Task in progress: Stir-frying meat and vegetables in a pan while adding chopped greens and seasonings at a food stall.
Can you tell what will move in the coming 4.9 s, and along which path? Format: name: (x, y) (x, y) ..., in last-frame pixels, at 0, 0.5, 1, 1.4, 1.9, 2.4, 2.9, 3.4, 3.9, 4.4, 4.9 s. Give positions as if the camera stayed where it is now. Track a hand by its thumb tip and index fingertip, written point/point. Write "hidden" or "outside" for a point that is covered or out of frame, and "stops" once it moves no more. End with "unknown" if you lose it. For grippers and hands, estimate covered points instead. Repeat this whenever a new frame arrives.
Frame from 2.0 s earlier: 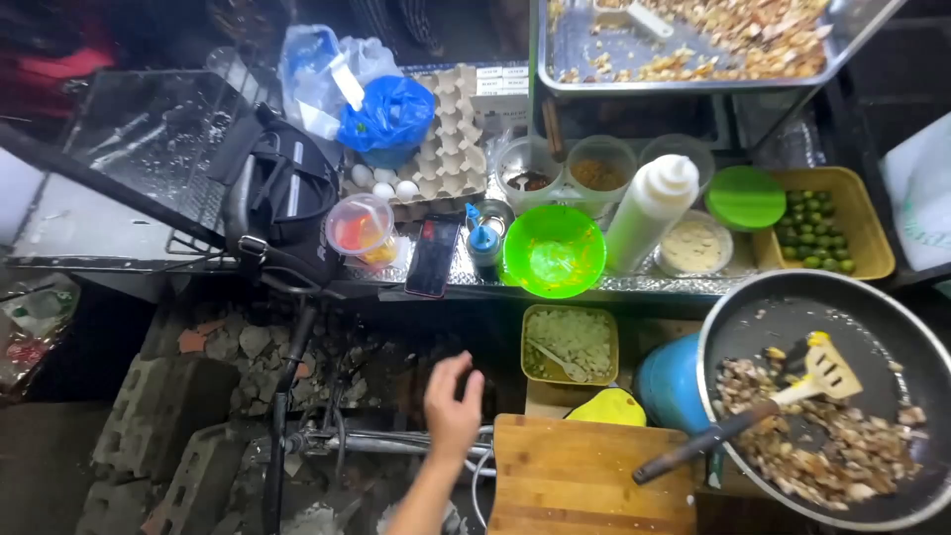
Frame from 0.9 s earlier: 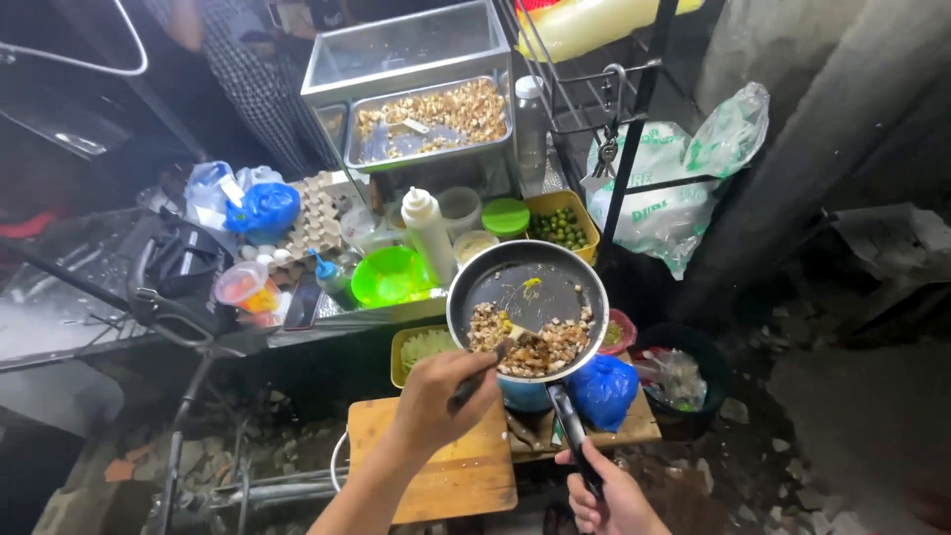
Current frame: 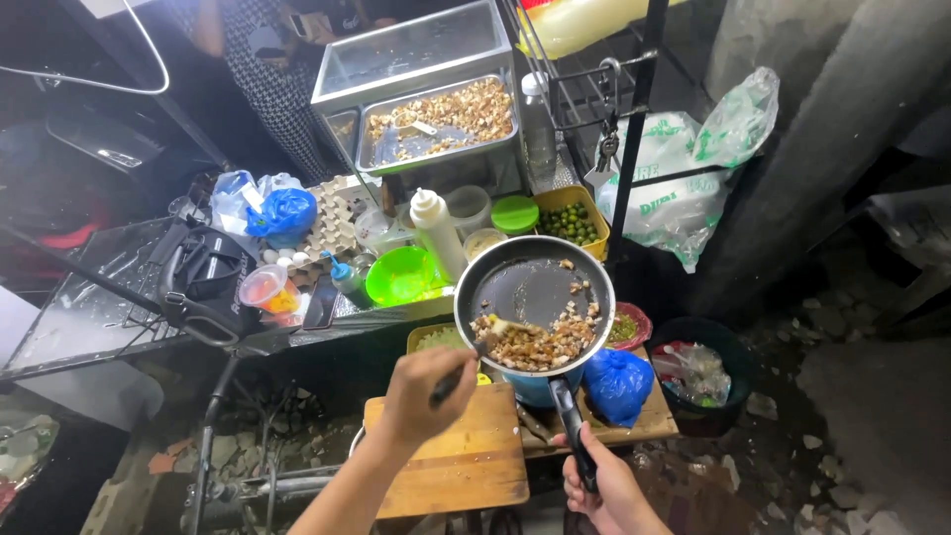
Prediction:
slotted spatula with dark handle: (475, 352) (450, 369) (445, 357) (533, 298) (546, 351) (480, 306) (485, 376) (461, 376) (459, 327) (493, 379) (481, 351)
left hand: (474, 365)/(481, 368) (434, 374)/(440, 383) (423, 367)/(430, 382) (538, 302)/(544, 300) (547, 365)/(551, 377) (480, 307)/(486, 308) (477, 387)/(480, 392) (448, 385)/(453, 391) (450, 327)/(461, 336) (490, 391)/(494, 392) (472, 358)/(479, 363)
right hand: (585, 423)/(553, 440) (586, 431)/(554, 448) (567, 445)/(544, 466) (567, 442)/(543, 471) (570, 441)/(551, 481) (571, 428)/(547, 459) stops

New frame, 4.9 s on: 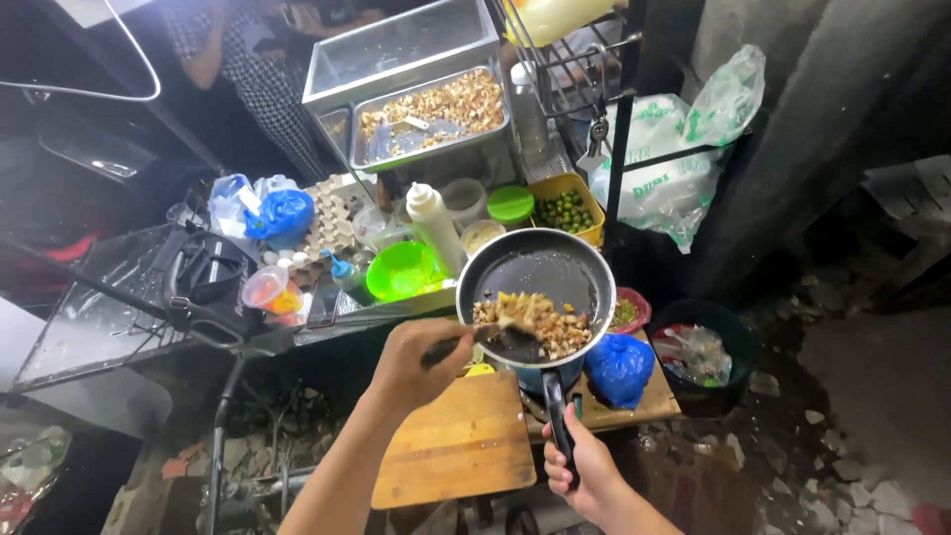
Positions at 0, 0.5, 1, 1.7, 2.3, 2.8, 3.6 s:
slotted spatula with dark handle: (478, 333) (495, 310) (517, 309) (490, 351) (462, 309) (484, 267) (512, 375)
left hand: (469, 339)/(477, 344) (495, 306)/(499, 319) (515, 303)/(519, 324) (489, 359)/(493, 362) (459, 310)/(466, 314) (487, 264)/(486, 284) (509, 389)/(513, 391)

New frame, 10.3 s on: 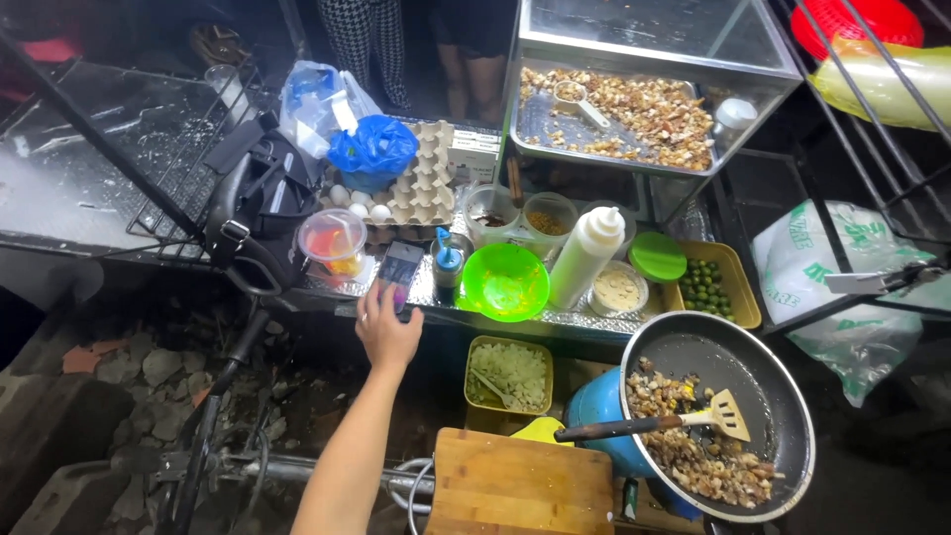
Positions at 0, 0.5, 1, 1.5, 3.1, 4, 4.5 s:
black frying pan: (718, 416) (718, 416) (719, 415) (745, 422) hidden (745, 443) (740, 436)
slotted spatula with dark handle: (661, 422) (661, 422) (775, 467) outside (812, 529) outside outside
left hand: (415, 316)/(395, 287) (580, 443)/(566, 388) outside/(865, 533) outside outside outside outside

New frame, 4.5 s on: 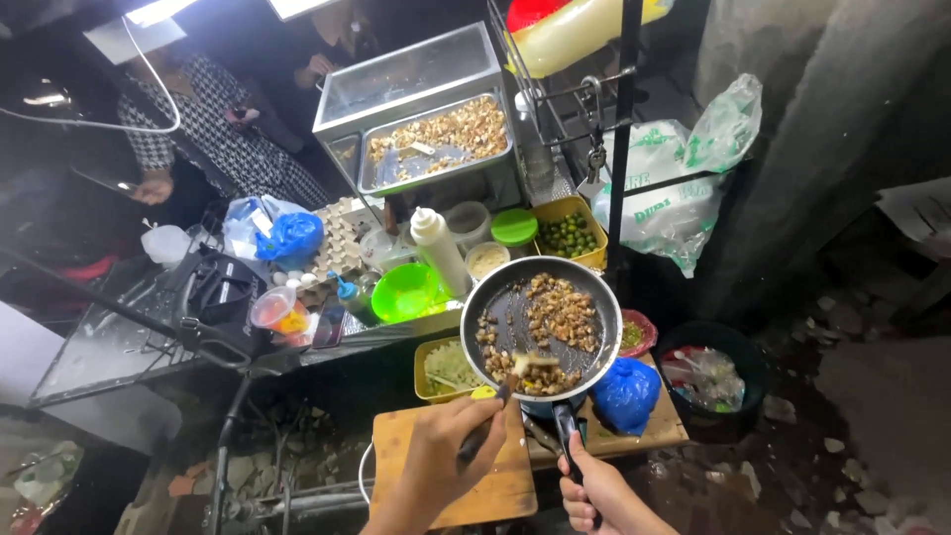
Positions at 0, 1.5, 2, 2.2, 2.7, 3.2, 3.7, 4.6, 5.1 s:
slotted spatula with dark handle: (505, 389) (521, 334) (506, 392) (500, 391) (508, 328) (489, 362) (485, 392) hidden hidden
left hand: (498, 413)/(499, 411) (522, 340)/(527, 347) (504, 418)/(504, 419) (497, 415)/(495, 424) (511, 333)/(515, 341) (494, 364)/(492, 379) (488, 408)/(489, 411) unknown
right hand: (575, 429)/(566, 469) (588, 435)/(555, 455) (573, 421)/(554, 454) (571, 423)/(555, 456) (572, 427)/(555, 459) (574, 424)/(555, 455) (578, 432)/(554, 461) (677, 354)/(675, 364) (648, 339)/(656, 334)

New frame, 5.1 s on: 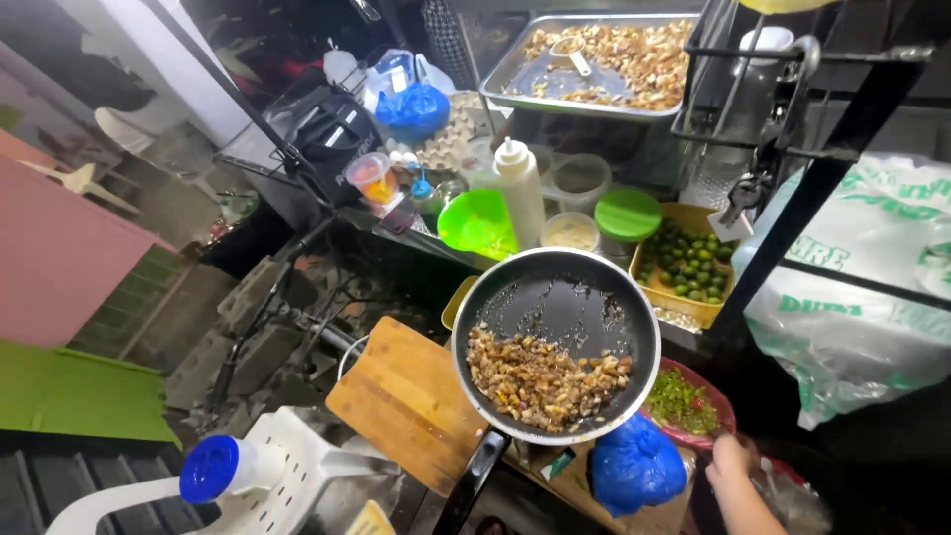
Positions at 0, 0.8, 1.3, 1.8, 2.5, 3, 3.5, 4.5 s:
slotted spatula with dark handle: hidden outside outside outside (448, 378) (525, 509) outside outside
red basket of chopped green chilies: (685, 403) outside outside outside outside outside outside outside
right hand: (713, 430)/(728, 431) outside outside outside outside outside outside outside

